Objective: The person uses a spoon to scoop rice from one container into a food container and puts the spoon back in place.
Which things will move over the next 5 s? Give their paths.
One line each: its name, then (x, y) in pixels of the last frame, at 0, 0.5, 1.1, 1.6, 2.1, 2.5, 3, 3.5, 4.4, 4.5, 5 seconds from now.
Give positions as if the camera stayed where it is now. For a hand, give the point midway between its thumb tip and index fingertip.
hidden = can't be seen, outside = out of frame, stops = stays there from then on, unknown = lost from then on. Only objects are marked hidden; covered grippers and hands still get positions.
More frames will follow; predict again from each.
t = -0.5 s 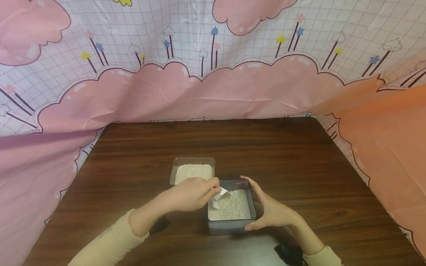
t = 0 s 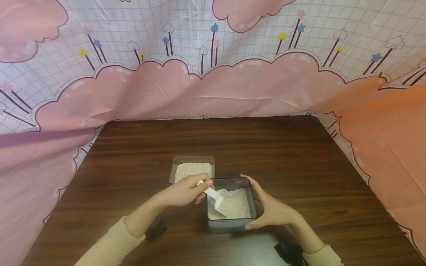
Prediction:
white plastic scoop: (218, 197) (222, 198) (218, 194) (219, 189) (199, 168) (190, 161) (191, 169) (183, 168) (204, 175) (209, 181) (219, 197)
left hand: (215, 187) (212, 186) (202, 185) (201, 185) (178, 169) (173, 159) (179, 164) (174, 161) (192, 163) (199, 169) (211, 186)

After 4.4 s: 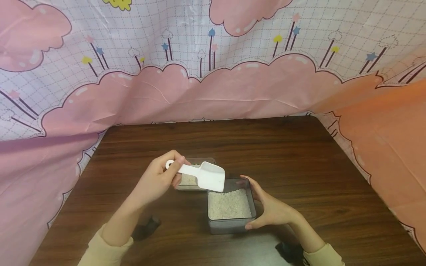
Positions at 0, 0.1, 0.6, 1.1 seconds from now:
white plastic scoop: (203, 175) (208, 181) (219, 197) (221, 199)
left hand: (191, 164) (198, 169) (211, 186) (214, 189)

